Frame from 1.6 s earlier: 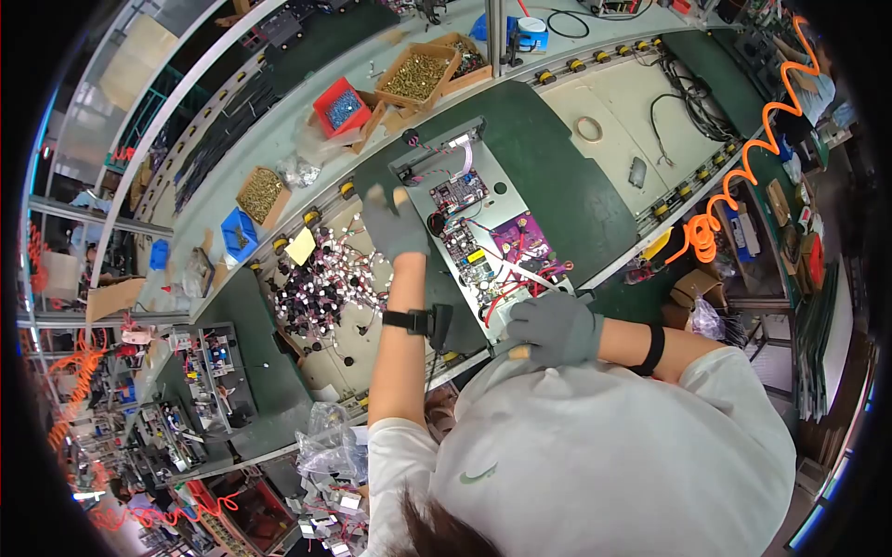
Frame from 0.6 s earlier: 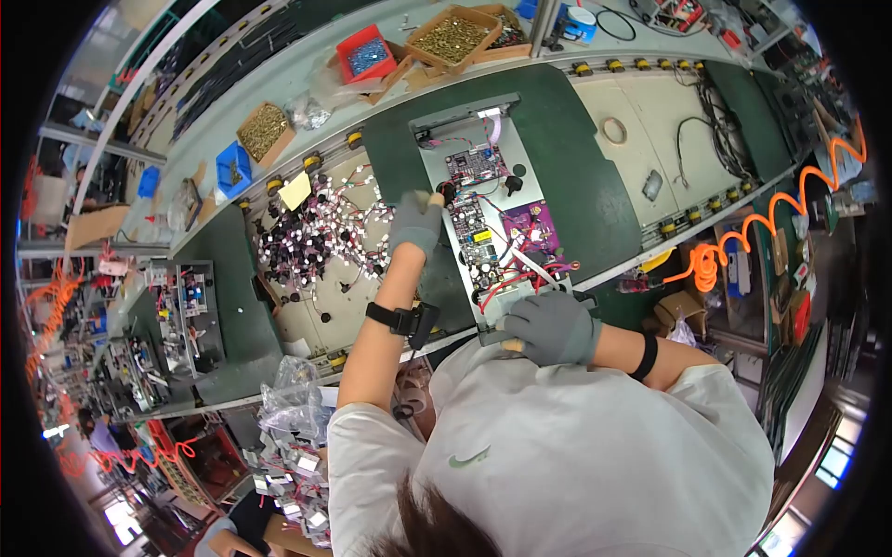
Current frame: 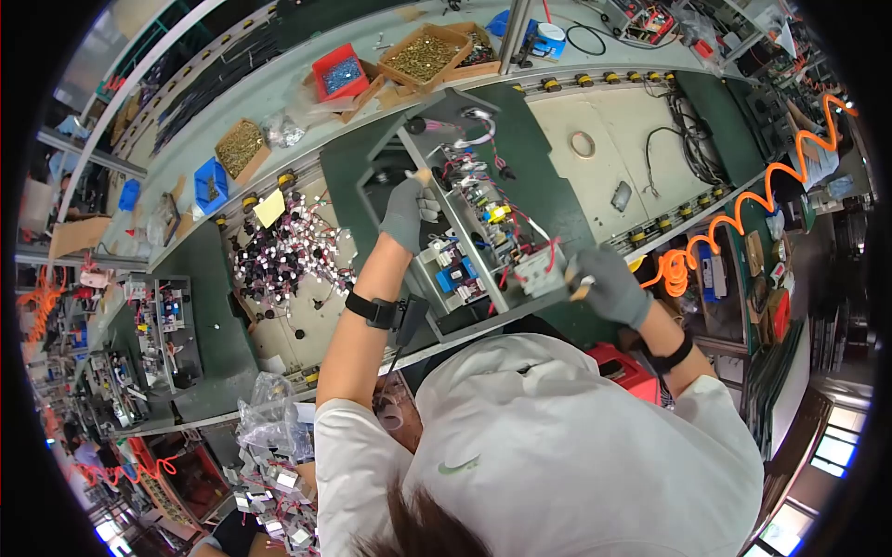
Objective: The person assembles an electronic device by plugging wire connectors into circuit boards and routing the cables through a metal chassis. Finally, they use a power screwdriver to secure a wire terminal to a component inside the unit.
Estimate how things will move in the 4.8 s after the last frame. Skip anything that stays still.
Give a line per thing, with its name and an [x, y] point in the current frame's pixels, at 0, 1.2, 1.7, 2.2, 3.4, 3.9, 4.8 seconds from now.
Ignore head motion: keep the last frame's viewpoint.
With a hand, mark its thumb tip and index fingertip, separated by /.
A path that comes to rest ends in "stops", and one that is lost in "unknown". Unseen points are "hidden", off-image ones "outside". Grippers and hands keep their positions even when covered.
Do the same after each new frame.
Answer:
left hand: [421, 169]/[425, 187] [433, 263]/[428, 256] [433, 222]/[429, 213] [473, 223]/[464, 218] [457, 250]/[451, 260] [477, 206]/[467, 211] [470, 211]/[466, 212]
right hand: [573, 293]/[575, 281] [599, 273]/[587, 280] [554, 247]/[576, 215] [512, 231]/[518, 221] [484, 231]/[492, 220] [498, 224]/[494, 214] [572, 243]/[566, 225]

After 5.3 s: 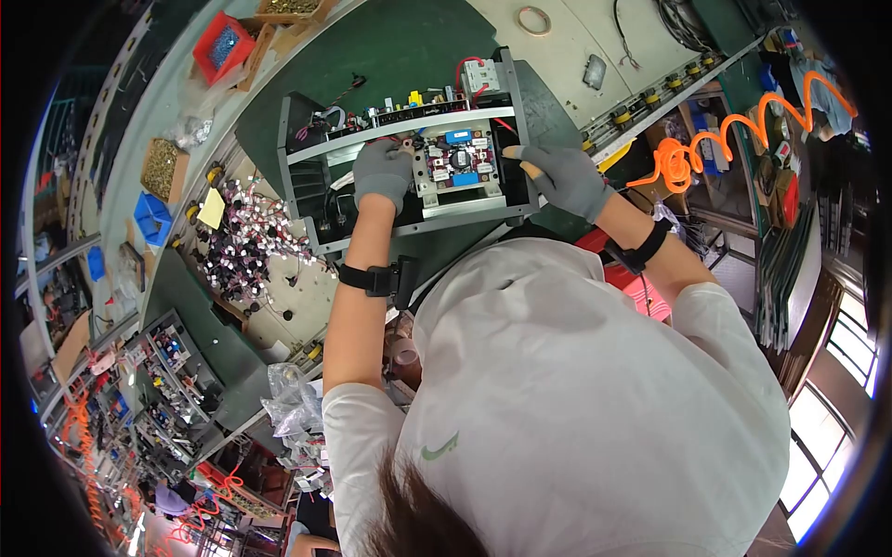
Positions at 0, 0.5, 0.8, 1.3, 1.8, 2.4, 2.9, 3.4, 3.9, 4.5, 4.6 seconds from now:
red pneumatic screwdriver: hidden hidden [600, 187] [607, 185] [744, 179] [611, 171] [616, 136] [590, 140] [575, 139] [561, 138] [561, 138]
left hand: [410, 152]/[399, 145] [374, 169]/[370, 159] [335, 234]/[330, 220] [322, 294]/[321, 292] [339, 267]/[335, 263] [341, 256]/[340, 252] [333, 267]/[323, 270] [436, 245]/[419, 206] [439, 235]/[429, 202] [441, 234]/[432, 218] [441, 231]/[433, 220]
right hand: [530, 166]/[512, 149] [566, 177]/[555, 162] [608, 209]/[625, 205] [593, 189]/[601, 180] [775, 178]/[745, 134] [647, 130]/[616, 111] [631, 106]/[607, 92] [658, 102]/[607, 51] [629, 101]/[574, 50] [607, 97]/[556, 36] [607, 110]/[560, 49]

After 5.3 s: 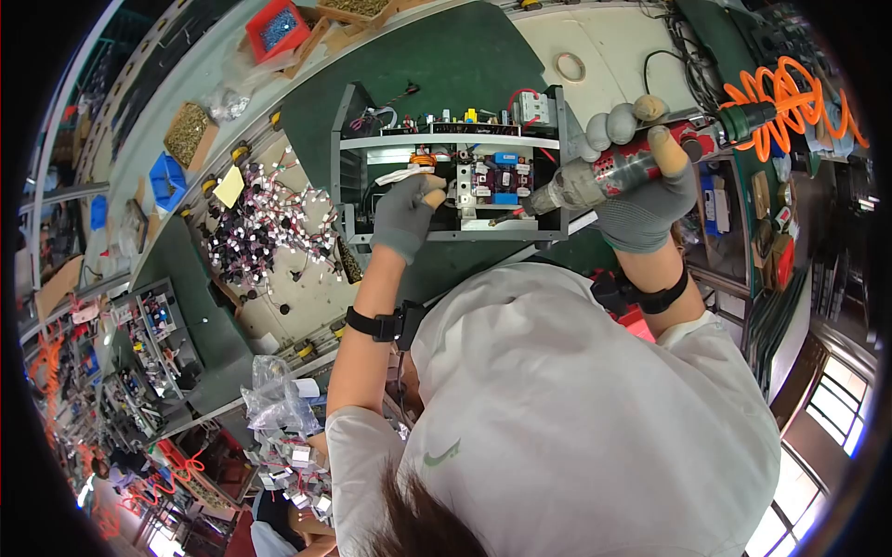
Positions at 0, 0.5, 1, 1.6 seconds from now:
red pneumatic screwdriver: [631, 166] [637, 147] [622, 120] [526, 118]
small screw: [493, 223] [510, 205] hidden hidden
left hand: [439, 198]/[440, 181] [436, 184]/[438, 170] [437, 175]/[440, 163] [435, 175]/[441, 162]
right hand: [663, 138]/[643, 111] [659, 119]/[639, 98] [634, 95]/[610, 74] [492, 121]/[493, 94]

